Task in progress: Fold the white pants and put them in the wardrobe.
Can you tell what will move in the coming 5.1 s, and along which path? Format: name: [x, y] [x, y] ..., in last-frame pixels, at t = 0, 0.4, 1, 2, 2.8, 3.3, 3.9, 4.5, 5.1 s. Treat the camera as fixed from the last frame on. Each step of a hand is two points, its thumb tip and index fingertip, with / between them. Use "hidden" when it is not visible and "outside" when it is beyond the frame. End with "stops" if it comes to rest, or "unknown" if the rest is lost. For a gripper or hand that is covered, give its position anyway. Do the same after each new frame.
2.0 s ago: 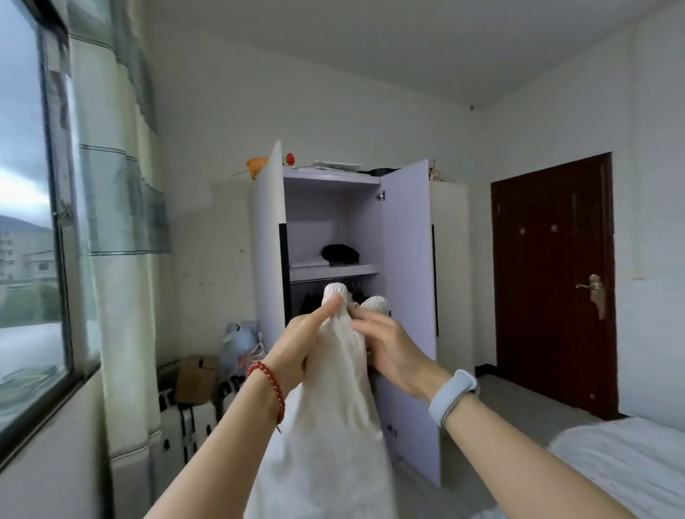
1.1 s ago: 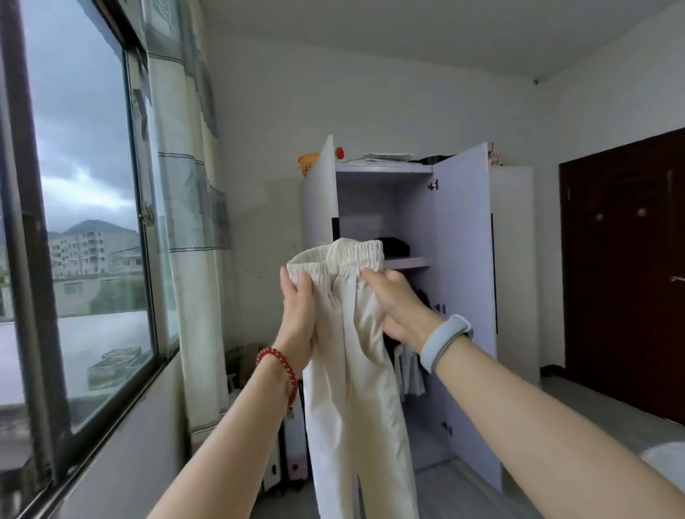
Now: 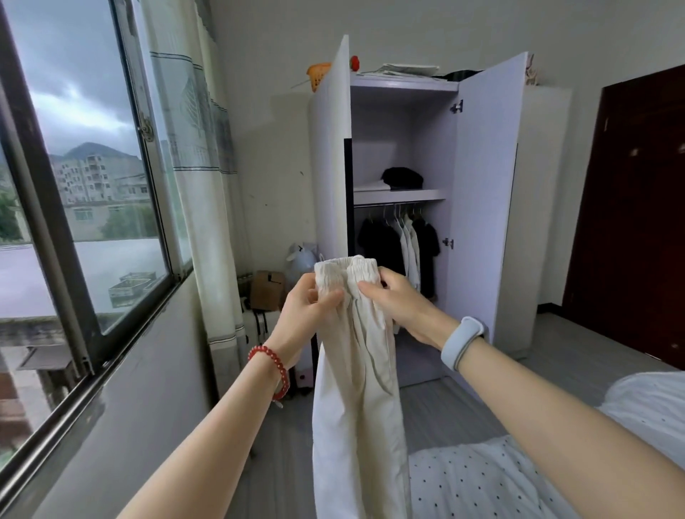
white pants: [359, 407] [354, 393] [333, 366] [636, 382] [663, 518] outside outside outside outside
left hand: [342, 286]/[340, 277] [359, 292]/[376, 275] [300, 239]/[305, 254] [640, 270]/[643, 285] outside/[683, 450] outside outside outside outside
right hand: [355, 280]/[349, 277] [355, 242]/[348, 250] [349, 222]/[369, 240] outside outside outside outside/[506, 510] outside/[469, 513] outside

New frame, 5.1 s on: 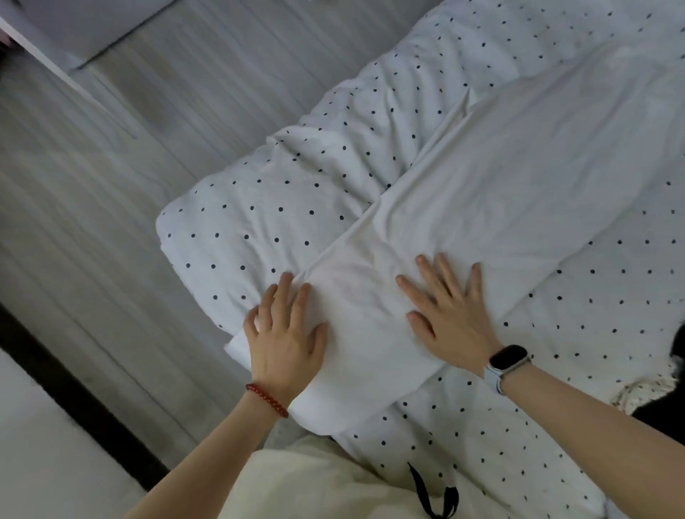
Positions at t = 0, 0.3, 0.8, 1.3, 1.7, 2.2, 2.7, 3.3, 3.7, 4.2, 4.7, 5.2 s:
white pants: [449, 219] [449, 219] [449, 219] [486, 215] [517, 195] [467, 227] [485, 225] [508, 202] [525, 212] [525, 212] [471, 247] [408, 288]
left hand: [320, 321]/[304, 288] [440, 242]/[441, 208] [571, 132]/[571, 105] [595, 134]/[599, 103] [593, 130]/[590, 109] [564, 88]/[565, 51] [563, 126]/[542, 124] [516, 53]/[500, 74] [581, 134]/[572, 111] [570, 164]/[578, 128] [507, 149]/[503, 128] [420, 192]/[372, 189]
right hand: [411, 308]/[404, 273] [486, 240]/[483, 213] [635, 127]/[631, 96] [660, 79]/[658, 95] outside [577, 197]/[585, 171] [611, 157]/[606, 149] [636, 161]/[624, 165] [571, 174]/[580, 160] [609, 161]/[631, 149] [605, 184]/[599, 187] [472, 326]/[455, 308]

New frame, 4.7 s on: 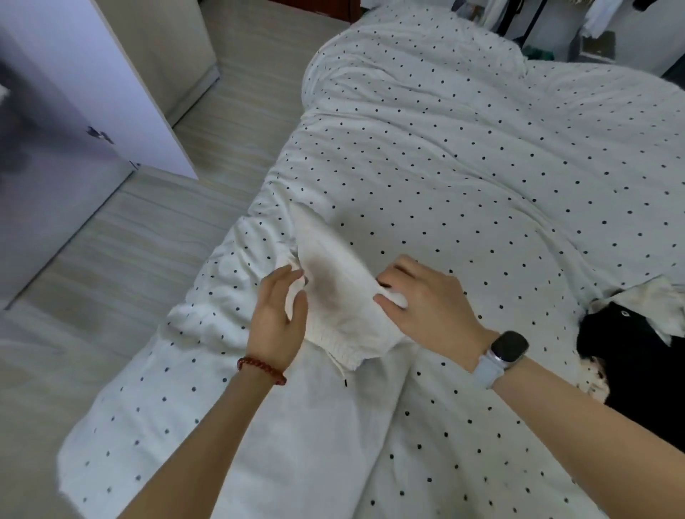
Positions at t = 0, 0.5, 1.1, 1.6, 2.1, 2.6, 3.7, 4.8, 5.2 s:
white pants: [326, 369] [289, 435] [303, 455] [303, 455] [292, 444] [358, 319] [353, 377] [347, 358] [339, 376]
left hand: [302, 290]/[302, 268] [234, 366]/[217, 363] [300, 435]/[281, 391] [296, 381]/[282, 342] [297, 392]/[333, 321] [367, 225]/[366, 202] [338, 353]/[333, 325] [272, 330]/[250, 315] [306, 390]/[242, 388]
right hand: [377, 290]/[383, 288] [327, 466]/[314, 450] [327, 425]/[330, 382] [353, 384]/[357, 368] [351, 392]/[353, 364] [450, 226]/[436, 211] [389, 332]/[392, 320] [342, 455]/[361, 425] [366, 333]/[382, 309]

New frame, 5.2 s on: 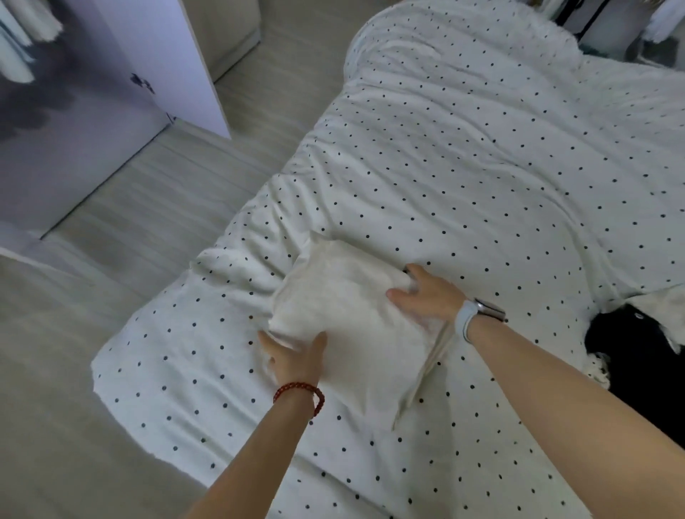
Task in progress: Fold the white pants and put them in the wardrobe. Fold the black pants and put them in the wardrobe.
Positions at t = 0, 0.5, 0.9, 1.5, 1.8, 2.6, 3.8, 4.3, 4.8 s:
white pants: [356, 326] [337, 328] [21, 191] hidden hidden hidden hidden hidden hidden
left hand: [325, 332]/[266, 325] [292, 320]/[263, 323] outside unknown
right hand: [387, 290]/[402, 273] [370, 308]/[366, 288] [105, 154]/[118, 63] unknown

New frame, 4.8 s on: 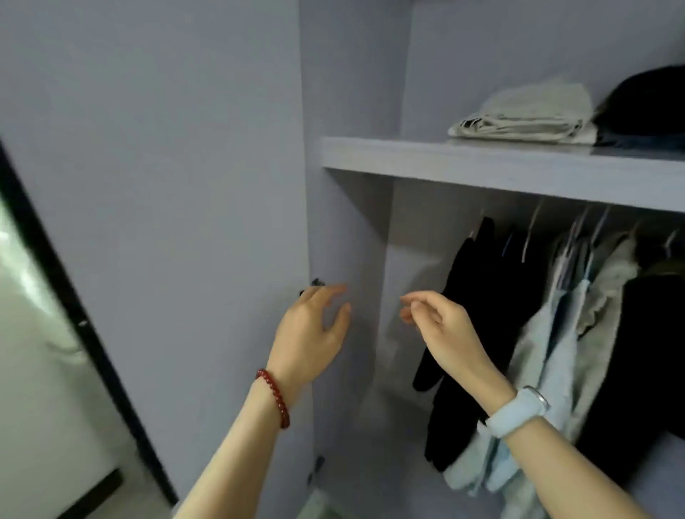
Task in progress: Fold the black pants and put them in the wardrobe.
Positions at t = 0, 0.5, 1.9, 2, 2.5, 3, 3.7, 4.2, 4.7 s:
left hand: [346, 301]/[346, 281] outside unknown
right hand: [412, 305]/[397, 305] outside unknown

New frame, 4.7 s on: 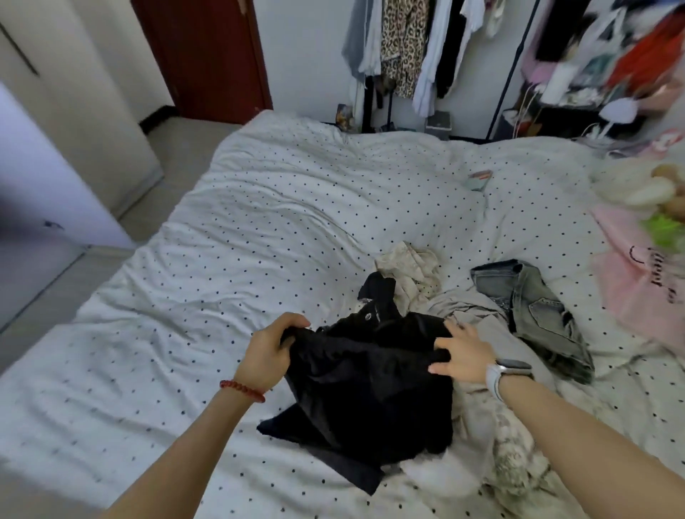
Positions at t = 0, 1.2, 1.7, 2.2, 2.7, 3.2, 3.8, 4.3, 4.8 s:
black pants: [369, 391] hidden hidden hidden hidden hidden hidden [111, 228] [225, 286]

